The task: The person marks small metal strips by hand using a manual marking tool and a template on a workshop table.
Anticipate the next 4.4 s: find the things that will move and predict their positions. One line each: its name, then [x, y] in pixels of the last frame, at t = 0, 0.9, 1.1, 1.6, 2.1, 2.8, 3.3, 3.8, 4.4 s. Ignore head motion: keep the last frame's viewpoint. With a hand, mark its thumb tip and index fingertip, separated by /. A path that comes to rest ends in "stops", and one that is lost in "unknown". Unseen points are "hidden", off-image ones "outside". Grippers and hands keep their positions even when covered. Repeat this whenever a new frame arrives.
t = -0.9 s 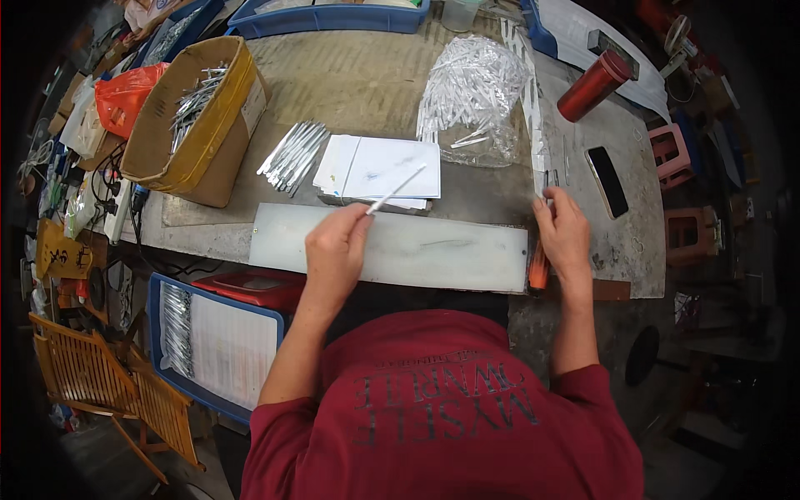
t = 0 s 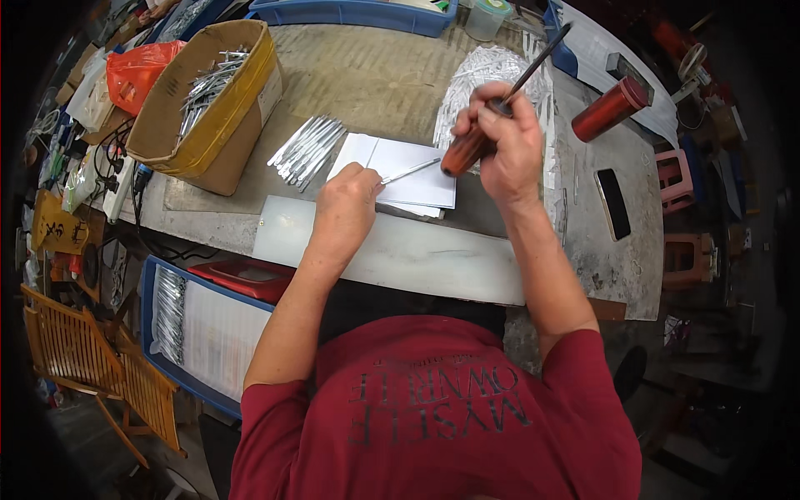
orange-handled screwdriver: [502, 105] [468, 102] [421, 124] [415, 119] [395, 132] [505, 132] [523, 186] [549, 186] [457, 114]
single thin metal strip: [408, 174] [404, 173] [403, 175] [400, 176] [388, 182] [407, 171] [407, 168] [400, 175] [394, 181]
left hand: [379, 185]/[376, 183] [373, 188]/[374, 185] [377, 187]/[378, 185] [375, 186]/[377, 181] [376, 185]/[378, 182] [374, 186]/[374, 183] [375, 180]/[375, 179] [366, 185]/[364, 181] [359, 188]/[359, 188]
right hand: [488, 105]/[484, 92] [406, 104]/[421, 114] [384, 126]/[400, 129] [375, 128]/[389, 134] [359, 143]/[371, 144] [489, 135]/[487, 118] [511, 176]/[510, 173] [534, 172]/[532, 176] [415, 116]/[426, 123]

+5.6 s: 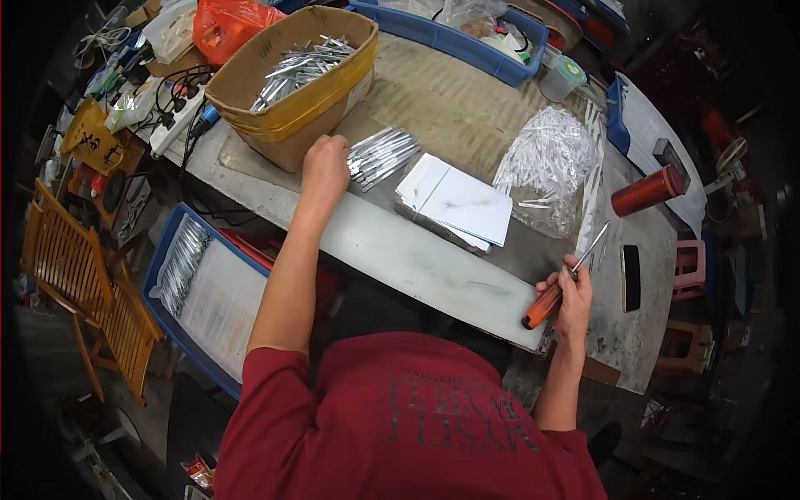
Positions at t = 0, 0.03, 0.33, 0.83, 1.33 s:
left hand: [343, 148]/[343, 148] [344, 147]/[344, 147] [353, 145]/[348, 142] [387, 166]/[388, 137] [390, 156]/[390, 134]

